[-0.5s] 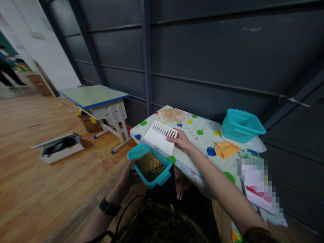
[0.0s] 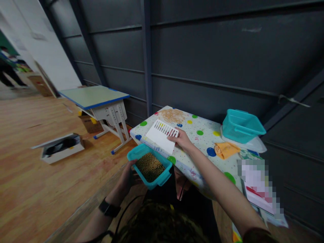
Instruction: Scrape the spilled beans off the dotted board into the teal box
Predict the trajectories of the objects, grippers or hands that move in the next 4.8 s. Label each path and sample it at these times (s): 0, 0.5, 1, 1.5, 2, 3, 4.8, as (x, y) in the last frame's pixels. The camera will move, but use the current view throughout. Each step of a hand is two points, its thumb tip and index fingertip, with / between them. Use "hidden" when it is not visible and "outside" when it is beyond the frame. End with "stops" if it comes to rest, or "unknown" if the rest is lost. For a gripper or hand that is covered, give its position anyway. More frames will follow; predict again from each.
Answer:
white slotted scraper: (163, 136) (171, 129) (167, 131) (166, 132) (164, 134) (163, 135) (158, 139)
right hand: (167, 138)/(171, 134) (176, 129)/(179, 128) (173, 132)/(176, 130) (172, 132)/(175, 130) (170, 134)/(173, 132) (168, 135)/(172, 132) (163, 141)/(168, 137)

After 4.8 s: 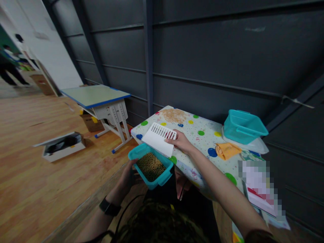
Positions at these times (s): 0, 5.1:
white slotted scraper: (159, 139) (183, 110)
right hand: (165, 141)/(169, 137) (185, 111)/(187, 109)

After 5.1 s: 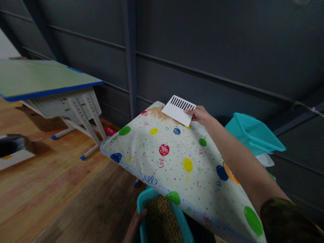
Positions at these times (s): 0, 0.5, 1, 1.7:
white slotted scraper: (179, 110) (170, 112) (178, 110) (183, 112)
right hand: (182, 111)/(183, 109) (175, 115)/(177, 112) (182, 113)/(184, 110) (188, 115)/(190, 113)

